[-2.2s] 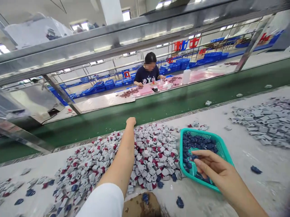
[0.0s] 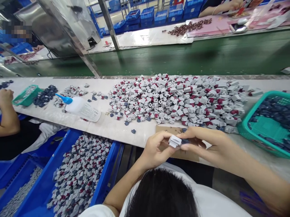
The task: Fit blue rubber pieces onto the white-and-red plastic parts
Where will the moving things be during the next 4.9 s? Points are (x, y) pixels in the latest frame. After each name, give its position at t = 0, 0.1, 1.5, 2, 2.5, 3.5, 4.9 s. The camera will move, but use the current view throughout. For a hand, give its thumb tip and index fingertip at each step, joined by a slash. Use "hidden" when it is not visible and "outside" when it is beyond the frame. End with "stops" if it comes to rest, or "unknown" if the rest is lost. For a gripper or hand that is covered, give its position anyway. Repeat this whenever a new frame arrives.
white-and-red plastic part: (175, 142) (176, 141) (131, 135) hidden hidden hidden hidden
blue rubber piece: (184, 142) (186, 141) (136, 137) hidden hidden hidden hidden
white-and-red plastic part: hidden hidden hidden hidden hidden (158, 129) (151, 122)
left hand: (178, 147)/(176, 141) (180, 147)/(177, 141) (127, 133)/(131, 137) (125, 125)/(125, 129) (164, 95)/(163, 89) (159, 125)/(159, 128) (154, 125)/(148, 119)
right hand: (185, 142)/(178, 139) (195, 128)/(182, 125) (214, 110)/(204, 107) (252, 135)/(252, 127) (256, 131)/(260, 128) (186, 144)/(183, 143) (184, 144)/(185, 147)

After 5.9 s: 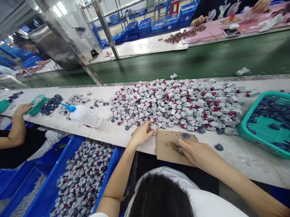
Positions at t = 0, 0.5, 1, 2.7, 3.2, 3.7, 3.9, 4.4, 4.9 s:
blue rubber piece: (179, 145) hidden hidden (111, 130) hidden hidden hidden hidden hidden
white-and-red plastic part: (174, 76) (174, 76) (167, 62) (109, 134) hidden hidden hidden hidden hidden
white-and-red plastic part: (242, 71) (242, 71) (242, 71) (242, 71) (242, 71) (201, 53) (193, 50) (152, 69) (138, 89)
blue rubber piece: hidden hidden hidden hidden hidden hidden (265, 117) (207, 135) (187, 128)
left hand: (156, 130)/(154, 126) (169, 65)/(163, 66) (173, 61)/(169, 61) (112, 131)/(113, 133) (112, 104)/(112, 100) (190, 67)/(186, 65) (184, 64)/(180, 63) (151, 79)/(149, 79) (145, 94)/(143, 95)
right hand: (183, 147)/(183, 149) (191, 150)/(180, 147) (189, 150)/(182, 148) unknown

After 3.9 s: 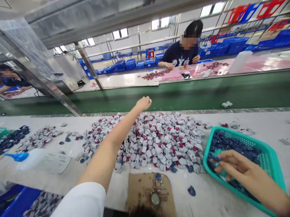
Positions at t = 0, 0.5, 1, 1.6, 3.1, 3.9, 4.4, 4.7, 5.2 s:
white-and-red plastic part: (150, 101) (113, 119) (102, 138) (98, 164) (131, 186) (125, 191) (135, 199) (137, 202) (137, 194)
blue rubber piece: (216, 159) (166, 191) (156, 172) hidden (141, 193) (151, 199) (139, 204) (136, 208) (138, 200)
left hand: (152, 104)/(149, 102) (122, 118)/(120, 119) (114, 135)/(112, 135) (108, 159)/(108, 158) (138, 191)/(140, 192) (128, 197)/(127, 194) (135, 216)/(134, 202) outside/(135, 205) (138, 205)/(138, 196)
right hand: (217, 163)/(216, 160) (169, 198)/(168, 190) (156, 172)/(158, 172) (150, 170)/(150, 168) (141, 202)/(138, 196) (155, 203)/(154, 206) (140, 208)/(141, 201) (138, 210)/(138, 211) (137, 206)/(137, 205)

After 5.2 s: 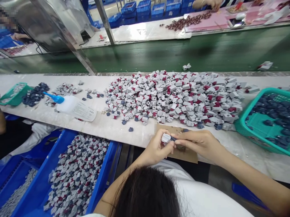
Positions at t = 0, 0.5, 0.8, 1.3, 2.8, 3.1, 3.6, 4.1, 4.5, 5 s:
white-and-red plastic part: (166, 138) (157, 137) (162, 139) (163, 136) hidden hidden hidden hidden hidden hidden
blue rubber piece: (173, 139) (162, 135) (167, 140) (167, 140) hidden hidden hidden hidden hidden hidden
white-and-red plastic part: (186, 67) (186, 67) (186, 67) (186, 67) (151, 65) (143, 49) (160, 135) (162, 140) (167, 141) (171, 147)
blue rubber piece: hidden hidden hidden hidden hidden hidden (182, 142) (178, 142) (180, 143) (182, 150)
left hand: (175, 142)/(171, 138) (156, 129)/(165, 131) (158, 128)/(166, 133) (159, 128)/(164, 134) (156, 64)/(154, 63) (149, 49)/(145, 47) (162, 136)/(163, 131) (165, 143)/(160, 133) (170, 146)/(166, 136) (176, 154)/(170, 142)
right hand: (177, 141)/(172, 143) (192, 121)/(180, 121) (171, 121)/(162, 121) (173, 103)/(154, 117) (260, 119)/(255, 119) (271, 114)/(270, 117) (188, 144)/(178, 140) (181, 146)/(181, 149) (182, 147)/(178, 144) (181, 153)/(180, 152)

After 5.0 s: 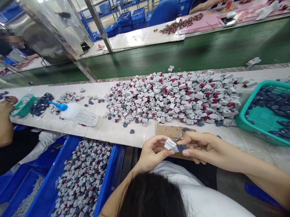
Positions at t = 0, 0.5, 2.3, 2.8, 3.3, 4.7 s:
white-and-red plastic part: (171, 69) (171, 69) hidden (130, 62) (147, 130) (165, 144)
blue rubber piece: hidden hidden hidden (233, 112) hidden (174, 145)
left hand: (176, 152)/(170, 141) (177, 153)/(171, 143) (146, 65)/(143, 63) (135, 62)/(133, 63) (152, 132)/(152, 130) (174, 151)/(166, 143)

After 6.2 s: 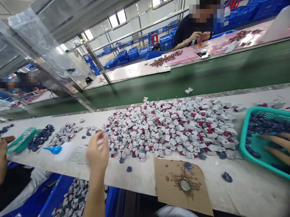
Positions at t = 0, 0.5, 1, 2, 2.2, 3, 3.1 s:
white-and-red plastic part: (145, 99) (143, 94) (123, 140) (160, 184) (162, 186) (164, 190) (165, 191)
blue rubber piece: hidden (277, 137) (203, 177) (180, 185) (176, 188) (173, 194) (173, 195)
left hand: (106, 136)/(104, 130) (144, 96)/(142, 95) (131, 137)/(129, 136) (165, 193)/(161, 176) (167, 197)/(162, 181) (174, 199)/(169, 192) (175, 200)/(169, 193)

